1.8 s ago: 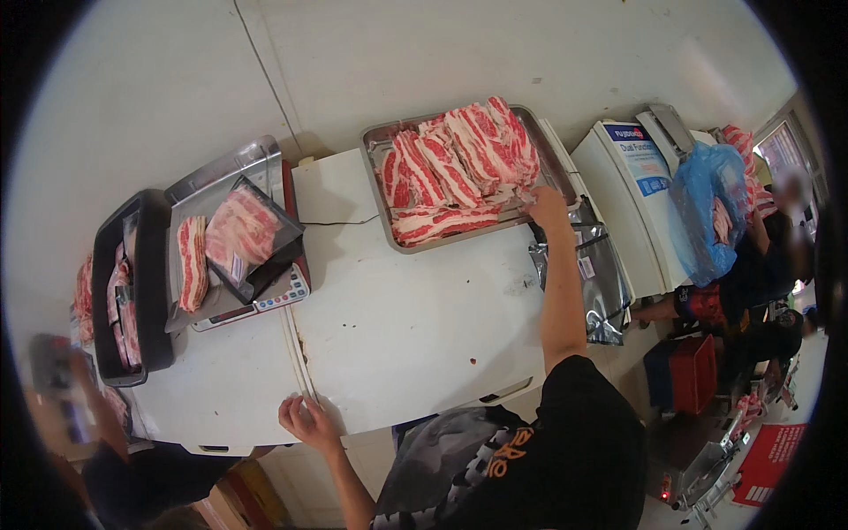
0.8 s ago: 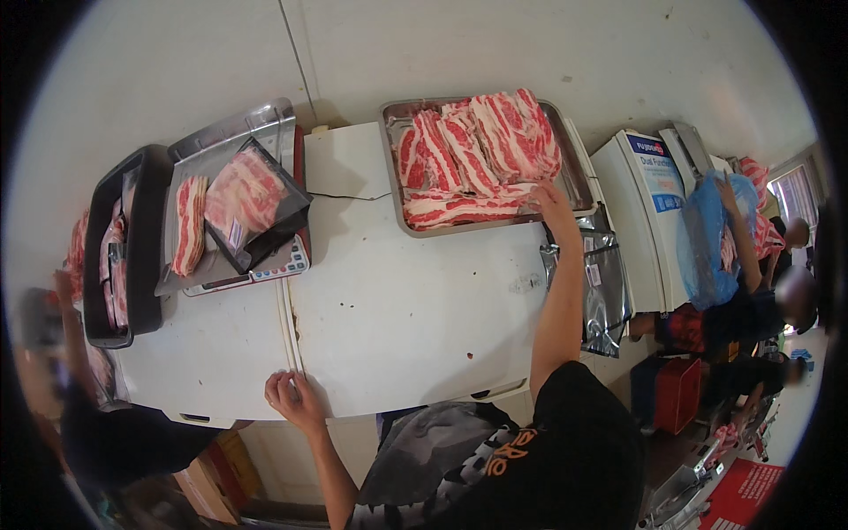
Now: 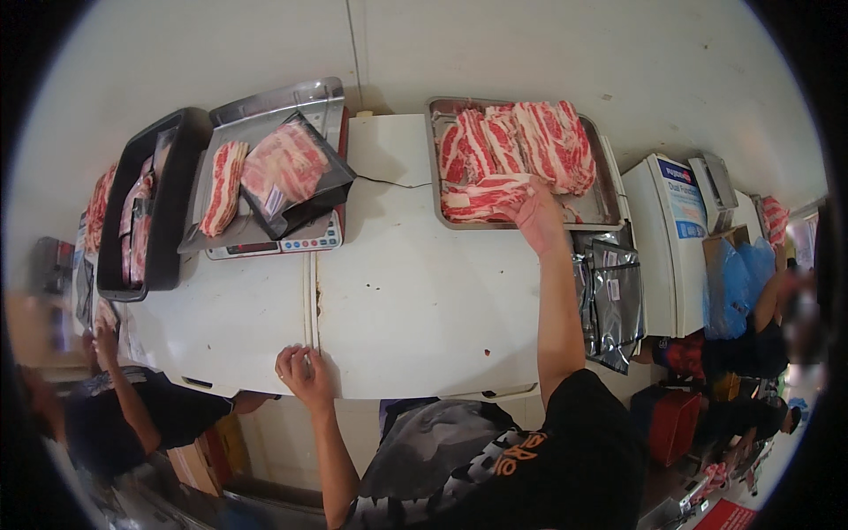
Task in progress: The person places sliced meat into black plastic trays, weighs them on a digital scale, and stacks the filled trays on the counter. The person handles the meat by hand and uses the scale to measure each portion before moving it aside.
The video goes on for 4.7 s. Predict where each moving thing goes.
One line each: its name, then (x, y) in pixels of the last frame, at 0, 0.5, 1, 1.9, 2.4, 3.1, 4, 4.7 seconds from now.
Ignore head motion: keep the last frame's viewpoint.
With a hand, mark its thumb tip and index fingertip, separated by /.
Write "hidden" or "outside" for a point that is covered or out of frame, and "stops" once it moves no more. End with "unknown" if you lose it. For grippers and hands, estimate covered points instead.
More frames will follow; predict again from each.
small raw beef slice: (501, 189) (420, 259) (519, 231) (478, 273) (503, 268) (555, 275) (442, 278) hidden
left hand: (314, 355)/(310, 352) (419, 270)/(418, 258) (514, 244)/(517, 242) (480, 280)/(480, 282) (496, 269)/(505, 262) (459, 200)/(462, 182) (311, 349)/(311, 343) (347, 390)/(349, 384)
right hand: (533, 179)/(522, 174) (438, 260)/(445, 259) (545, 235)/(552, 239) (491, 270)/(482, 267) (539, 258)/(531, 255) (555, 271)/(563, 254) (447, 279)/(443, 275) (322, 203)/(308, 193)

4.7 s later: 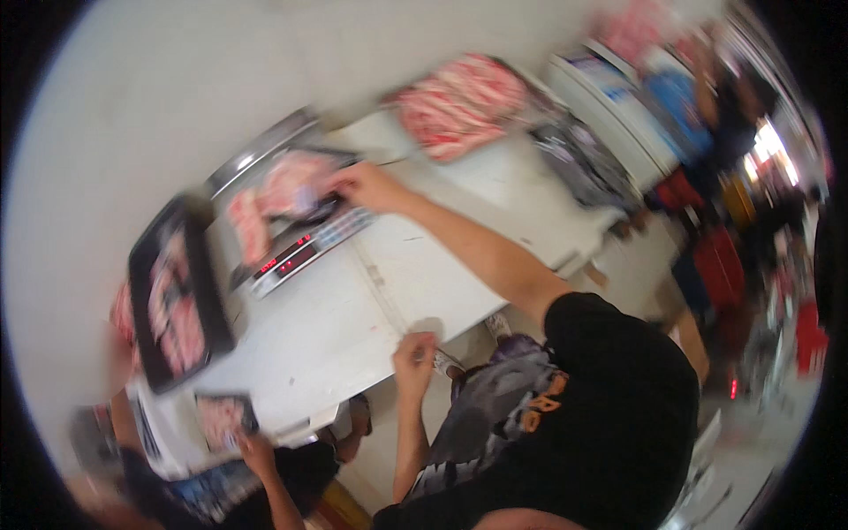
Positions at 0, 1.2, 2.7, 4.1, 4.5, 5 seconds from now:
empty black pouch with barcode label: hidden (553, 268) (679, 226) (573, 153) (564, 154) (575, 154)
left hand: (432, 343)/(431, 338) (547, 250)/(549, 223) (570, 281)/(570, 263) (597, 185)/(584, 158) (599, 184)/(585, 157) (590, 193)/(585, 157)
right hand: (338, 191)/(324, 189) (557, 303)/(555, 301) (672, 228)/(683, 221) (593, 140)/(580, 145) (581, 155)/(564, 169) (595, 151)/(588, 147)

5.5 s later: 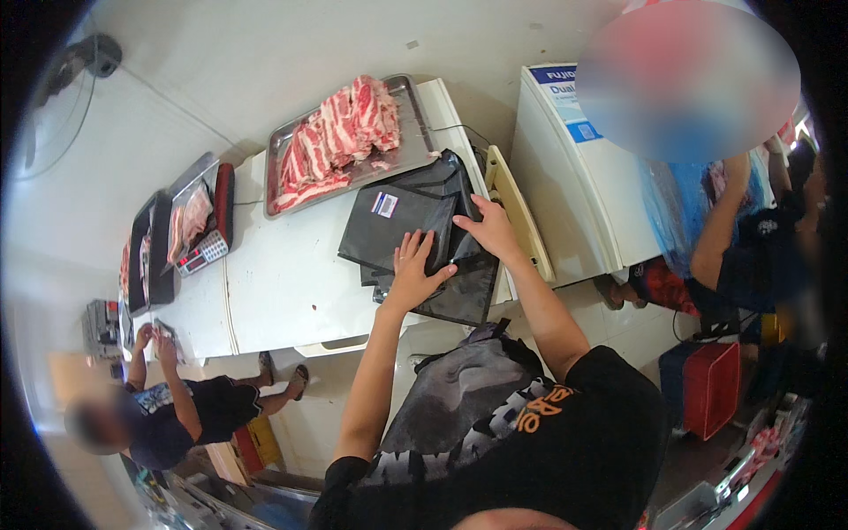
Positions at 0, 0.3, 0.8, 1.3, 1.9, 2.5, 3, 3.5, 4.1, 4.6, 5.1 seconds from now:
black pouch filled with sliced meat: (196, 212) (196, 212) (196, 212) (196, 212) (204, 208) (241, 253) (276, 290) stops
bundle of raw beef slices: (175, 233) (175, 233) (175, 233) (175, 233) (175, 233) (175, 233) (175, 233) (192, 217) (191, 231) (169, 220) (311, 239)
left hand: (455, 272)/(433, 231) (457, 257)/(441, 221) (355, 330)/(353, 320) (239, 344)/(239, 339) (229, 313)/(232, 307) (228, 242)/(235, 233) (221, 312)/(234, 302) (229, 327)/(227, 325) (235, 331)/(233, 332) (243, 330)/(243, 331) (233, 329)/(233, 329)
right hand: (461, 218)/(472, 197) (474, 214)/(480, 194) (497, 204)/(496, 189) (286, 305)/(279, 299) (230, 191)/(245, 198) (274, 234)/(278, 222) (308, 261)/(314, 250) (190, 213)/(205, 184) (190, 227)/(200, 209) (174, 209)/(182, 194) (325, 242)/(328, 222)

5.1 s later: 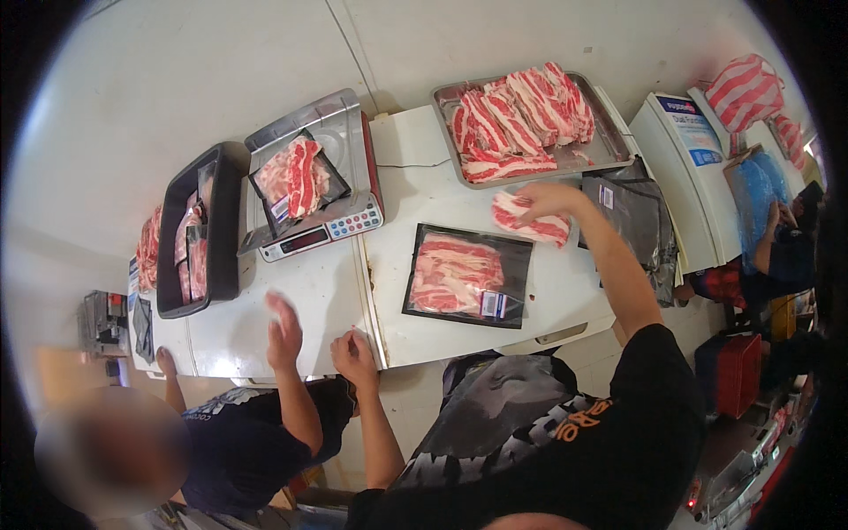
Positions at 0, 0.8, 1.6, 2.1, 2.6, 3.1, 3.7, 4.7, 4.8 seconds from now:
bundle of raw beef slices: (530, 219) (504, 216) (522, 209) (528, 202) (524, 224) (541, 234) (519, 224) (507, 254) (512, 261)
left hand: (358, 332)/(358, 331) (493, 314)/(503, 336) (483, 331)/(489, 345) (515, 248)/(484, 220) (517, 226)/(512, 223) (521, 243)/(515, 247) (507, 243)/(497, 232) (485, 241)/(491, 243) (490, 245)/(492, 241)
right hand: (528, 225)/(522, 205) (502, 222)/(502, 202) (521, 215)/(515, 197) (526, 217)/(515, 190) (517, 238)/(513, 230) (539, 242)/(519, 225) (526, 230)/(495, 187) (512, 268)/(478, 264) (519, 270)/(483, 271)

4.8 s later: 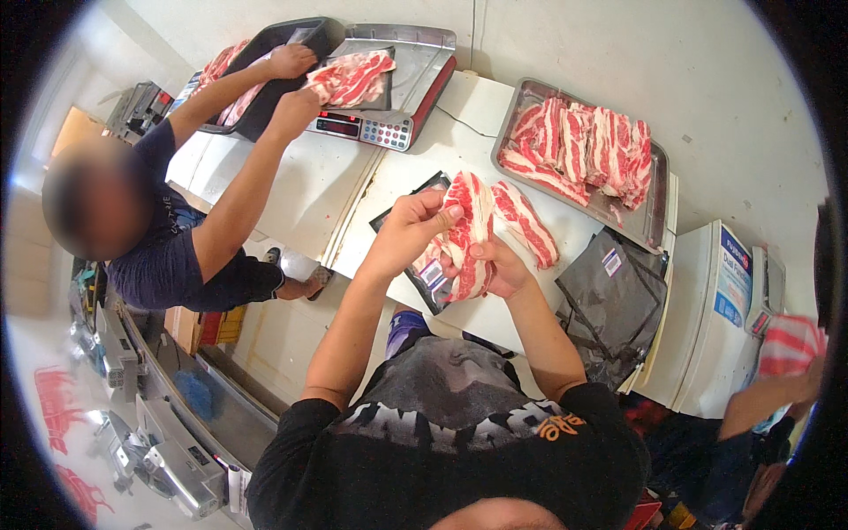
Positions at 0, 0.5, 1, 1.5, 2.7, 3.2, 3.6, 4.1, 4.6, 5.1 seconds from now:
bundle of raw beef slices: (468, 235) (454, 223) (459, 220) (486, 227) (526, 313) (483, 303) (451, 239) (443, 233) stops
left hand: (460, 211)/(467, 211) (446, 203)/(453, 204) (445, 209)/(454, 202) (472, 224)/(484, 221) (472, 274)/(457, 271) (474, 285)/(476, 279) (470, 284)/(469, 281) (471, 292)/(466, 291) (399, 221)/(398, 220) (407, 217)/(403, 210)
right hand: (473, 250)/(446, 232) (460, 236)/(454, 216) (467, 241)/(476, 210) (514, 235)/(510, 202) (552, 315)/(523, 276) (491, 292)/(471, 271) (447, 230)/(437, 219) (434, 229)/(432, 209) (458, 262)/(443, 246) (437, 279)/(428, 254)

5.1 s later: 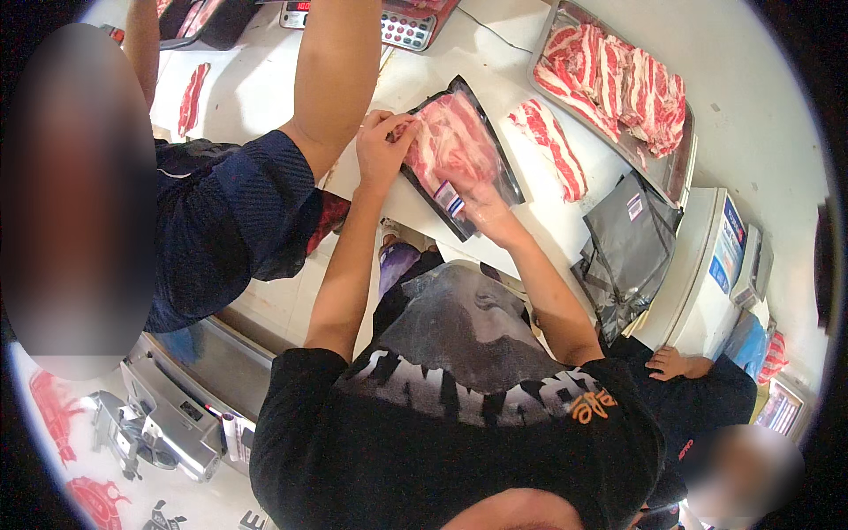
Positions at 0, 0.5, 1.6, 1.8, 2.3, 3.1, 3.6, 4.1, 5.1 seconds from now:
bundle of raw beef slices: (550, 148) (550, 148) (546, 138) (541, 133) (535, 127) (550, 147) (556, 152) (564, 156) (555, 156)
left hand: (415, 126)/(410, 119) (413, 126)/(408, 120) (400, 121)/(396, 116) (401, 121)/(397, 118) (399, 121)/(395, 120) (556, 149)/(543, 111) (558, 147)/(558, 132) (548, 146)/(547, 115) (540, 170)/(543, 161)
right hand: (453, 202)/(441, 172) (470, 212)/(469, 189) (556, 170)/(563, 157) (545, 150)/(563, 135) (535, 145)/(548, 126) (552, 165)/(556, 157) (555, 168)/(562, 154) (584, 154)/(593, 146) (574, 145)/(577, 129)

